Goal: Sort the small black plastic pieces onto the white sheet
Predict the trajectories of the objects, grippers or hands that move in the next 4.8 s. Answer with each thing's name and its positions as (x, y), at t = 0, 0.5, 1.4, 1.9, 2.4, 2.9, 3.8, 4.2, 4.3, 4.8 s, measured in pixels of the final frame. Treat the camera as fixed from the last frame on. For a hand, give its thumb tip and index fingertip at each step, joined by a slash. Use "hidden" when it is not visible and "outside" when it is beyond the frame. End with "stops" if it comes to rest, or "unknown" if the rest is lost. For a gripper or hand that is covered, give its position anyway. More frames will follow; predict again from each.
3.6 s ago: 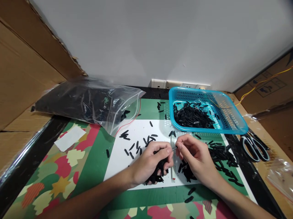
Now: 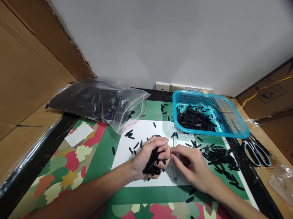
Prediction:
handful of black plastic pieces: (153, 162) (154, 166) (156, 165) (156, 166) (158, 167) (159, 166) (158, 165) (159, 163) (159, 163) (164, 168)
small black plastic piece: (171, 152) (172, 153) (174, 148) (175, 148) (174, 150) (175, 149) (175, 148) (185, 146) hidden hidden
left hand: (169, 139)/(160, 152) (172, 142)/(162, 155) (172, 144)/(164, 154) (173, 145)/(165, 155) (176, 147)/(166, 157) (175, 145)/(166, 155) (175, 144)/(165, 155) (173, 140)/(166, 155) (172, 138)/(166, 154) (176, 143)/(176, 168)
right hand: (172, 156)/(167, 157) (173, 157)/(170, 163) (181, 153)/(178, 153) (181, 153)/(178, 153) (178, 152)/(177, 157) (179, 151)/(177, 157) (180, 148)/(178, 155) (191, 150)/(190, 154) (201, 150)/(199, 155) (178, 158)/(172, 154)

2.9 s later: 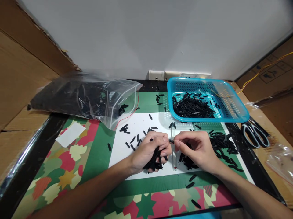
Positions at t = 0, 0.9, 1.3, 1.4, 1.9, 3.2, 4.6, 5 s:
handful of black plastic pieces: (155, 159) (154, 159) (155, 156) (155, 156) (161, 161) (156, 159) (156, 158) (159, 161)
small black plastic piece: (171, 141) (171, 140) (182, 137) hidden hidden hidden hidden hidden
small black plastic piece: hidden hidden hidden hidden hidden (173, 141) (172, 140) (174, 147)
left hand: (171, 136)/(162, 148) (170, 136)/(162, 147) (168, 132)/(162, 147) (167, 130)/(162, 147) (171, 134)/(173, 160) (171, 137)/(167, 151) (170, 136)/(166, 150) (174, 140)/(164, 155)
right hand: (175, 142)/(174, 148) (176, 140)/(175, 147) (188, 140)/(187, 144) (198, 139)/(197, 144) (175, 150)/(168, 147) (177, 143)/(178, 141) (177, 141)/(176, 141) (176, 145)/(175, 150)

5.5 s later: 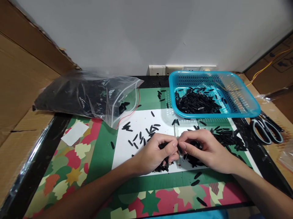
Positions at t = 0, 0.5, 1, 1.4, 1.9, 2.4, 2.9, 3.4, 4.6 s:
handful of black plastic pieces: (163, 159) (163, 160) (162, 160) (159, 157) (155, 153) (158, 162) (157, 163) (155, 160) (156, 157)
small black plastic piece: (179, 147) (178, 148) (177, 147) (174, 139) hidden hidden hidden hidden hidden
left hand: (180, 142)/(171, 158) (180, 142)/(171, 159) (179, 142)/(168, 156) (173, 132)/(166, 147) (171, 130)/(162, 141) (175, 136)/(166, 151) (172, 133)/(167, 147) (174, 132)/(165, 145) (173, 133)/(165, 145)
right hand: (179, 144)/(179, 154) (178, 147)/(179, 159) (178, 148)/(180, 155) (176, 145)/(177, 148) (216, 108)/(222, 97) (165, 162)/(162, 160) (169, 160)/(160, 160) (182, 142)/(177, 143) (179, 138)/(177, 138)

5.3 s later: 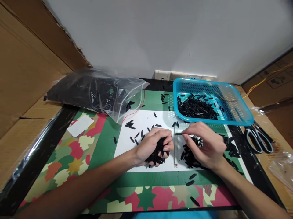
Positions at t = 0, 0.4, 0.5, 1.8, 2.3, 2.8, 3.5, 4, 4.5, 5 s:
small black plastic piece: (179, 134) (200, 114) hidden hidden hidden hidden hidden hidden hidden hidden
small black plastic piece: hidden hidden hidden hidden hidden hidden hidden hidden (167, 149) (175, 144)
left hand: (173, 131)/(166, 142) (171, 129)/(166, 143) (171, 128)/(167, 144) (175, 130)/(171, 143) (175, 131)/(169, 142) (174, 131)/(169, 142) (172, 130)/(168, 142) (170, 127)/(168, 140) stops
right hand: (186, 134)/(185, 135) (204, 118)/(204, 114) (193, 127)/(191, 125) (182, 143)/(176, 145) (179, 140)/(176, 138) (179, 139)/(178, 139) (206, 125)/(206, 123) (170, 155)/(173, 155) (173, 153)/(172, 159) (180, 147)/(182, 155)

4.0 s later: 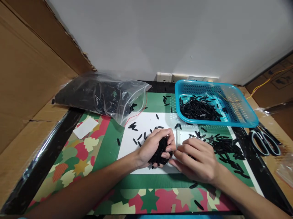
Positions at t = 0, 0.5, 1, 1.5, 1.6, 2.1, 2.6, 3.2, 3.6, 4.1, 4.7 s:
handful of black plastic pieces: (160, 151) (159, 150) (159, 151) (161, 154) (160, 155) (161, 157) (160, 154) (159, 152) (155, 148) (153, 144) (160, 154)
small black plastic piece: hidden (170, 151) (178, 146) (177, 139) (176, 139) (178, 140) (177, 135) (224, 105) hidden hidden hidden
left hand: (173, 128)/(170, 142) (172, 127)/(169, 140) (173, 129)/(170, 141) (176, 134)/(170, 145) (177, 134)/(170, 145) (180, 137)/(171, 148) (176, 132)/(169, 144) (173, 131)/(166, 141) (169, 126)/(162, 138) (165, 120)/(159, 133) (176, 132)/(168, 144)
right hand: (173, 157)/(175, 157) (176, 155)/(175, 161) (183, 149)/(185, 157) (181, 137)/(183, 147) (181, 136)/(182, 145) (180, 139)/(178, 146) (182, 137)/(179, 134) (226, 112)/(228, 107) (177, 147)/(173, 145) (182, 144)/(178, 142) (184, 142)/(179, 141)

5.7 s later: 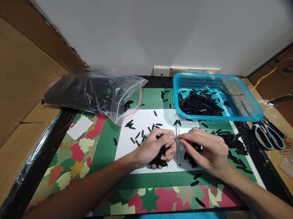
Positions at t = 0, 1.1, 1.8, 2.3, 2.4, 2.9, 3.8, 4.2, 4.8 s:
handful of black plastic pieces: (159, 156) (160, 157) (161, 153) (164, 161) (164, 161) (163, 158) (161, 156) stops
left hand: (177, 134)/(168, 148) (177, 137)/(168, 148) (171, 124)/(172, 146) (175, 131)/(178, 161) (176, 130)/(177, 159) (177, 134)/(175, 149) (174, 131)/(174, 147) (176, 134)/(173, 147) (174, 134)/(173, 147)
right hand: (184, 143)/(179, 140) (184, 143)/(182, 140) (194, 142)/(190, 140) (177, 146)/(173, 145) (179, 144)/(175, 144) (183, 132)/(182, 136) (183, 136)/(181, 135) stops

